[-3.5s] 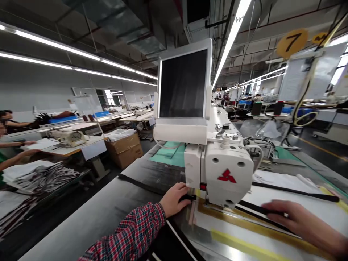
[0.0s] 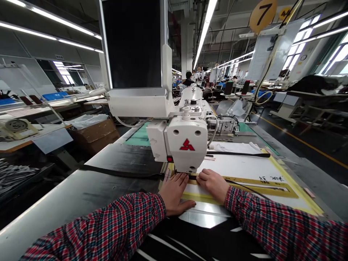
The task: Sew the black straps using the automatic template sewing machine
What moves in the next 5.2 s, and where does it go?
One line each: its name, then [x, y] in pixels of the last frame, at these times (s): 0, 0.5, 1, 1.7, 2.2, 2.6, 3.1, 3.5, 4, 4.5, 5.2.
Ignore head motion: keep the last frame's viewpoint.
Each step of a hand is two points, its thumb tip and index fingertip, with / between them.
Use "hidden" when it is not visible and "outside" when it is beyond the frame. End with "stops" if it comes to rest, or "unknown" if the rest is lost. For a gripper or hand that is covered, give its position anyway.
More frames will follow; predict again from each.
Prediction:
left hand: [195, 205]/[190, 178] [195, 202]/[190, 177] [195, 201]/[191, 178] [194, 203]/[191, 179] [194, 203]/[190, 178] [194, 202]/[190, 177] [193, 202]/[191, 177] [191, 195]/[190, 178] [191, 199]/[190, 178] stops
right hand: [199, 183]/[198, 183] [201, 175]/[193, 177] [195, 182]/[192, 183] [195, 184]/[194, 182] [202, 185]/[200, 181] [208, 174]/[203, 179] [202, 177]/[196, 179] unknown

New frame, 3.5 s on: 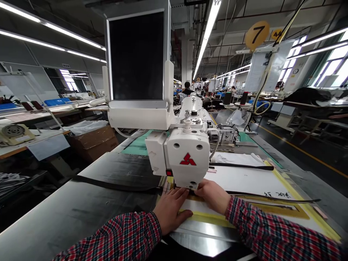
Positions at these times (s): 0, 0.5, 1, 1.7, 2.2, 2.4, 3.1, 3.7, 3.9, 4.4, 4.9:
black strap: [239, 194] [239, 197] [240, 202] [243, 203] [243, 199] [238, 196] [244, 200] [233, 198] [230, 197] [218, 194] [215, 194]
white sewing template with yellow tape edges: [235, 188] [235, 188] [235, 188] [235, 188] [235, 188] [235, 188] [235, 188] [235, 188] [230, 188] [215, 186] [213, 188]
left hand: [192, 212]/[191, 192] [192, 217]/[191, 192] [192, 217]/[190, 192] [193, 217]/[191, 192] [192, 215]/[190, 192] [192, 214]/[190, 191] [192, 216]/[190, 192] [186, 215]/[185, 191] [180, 214]/[180, 190] [165, 210]/[171, 188] [167, 210]/[172, 191]

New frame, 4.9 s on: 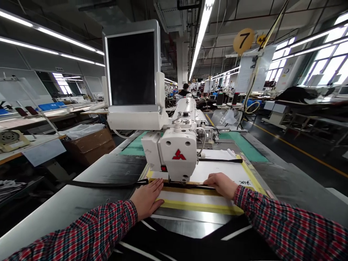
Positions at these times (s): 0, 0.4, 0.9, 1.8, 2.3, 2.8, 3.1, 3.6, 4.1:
black strap: [207, 187] [204, 187] [206, 184] [206, 187] [203, 187] [203, 188] [197, 187] [189, 186] [177, 186]
white sewing template with yellow tape edges: [202, 180] [203, 178] [206, 174] [203, 178] [201, 177] [202, 178] [197, 178] [187, 177] [176, 177]
left hand: [163, 203]/[168, 187] [202, 200]/[206, 187] [205, 200]/[211, 186] [219, 211]/[215, 188] [183, 207]/[184, 188] [183, 209]/[182, 186] [176, 208]/[177, 186] [164, 205]/[167, 184] [151, 201]/[157, 183]
right hand: [207, 183]/[201, 187] [212, 183]/[209, 187] [210, 193]/[210, 193] [222, 195]/[218, 191] [221, 194]/[220, 194] [225, 193]/[217, 188] [217, 193]/[212, 190] [205, 193]/[204, 195] [192, 192]/[192, 192]

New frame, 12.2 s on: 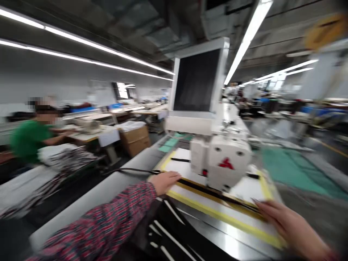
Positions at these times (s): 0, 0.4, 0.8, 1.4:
white sewing template with yellow tape edges: [209, 183] [215, 180] [217, 179] [213, 179]
left hand: [179, 186]/[187, 183] [246, 222]/[251, 203] [249, 217]/[250, 205] [263, 236]/[258, 207]
right hand: [264, 210]/[254, 210] [264, 202]/[255, 203] [265, 213]/[257, 208] [269, 214]/[267, 216]

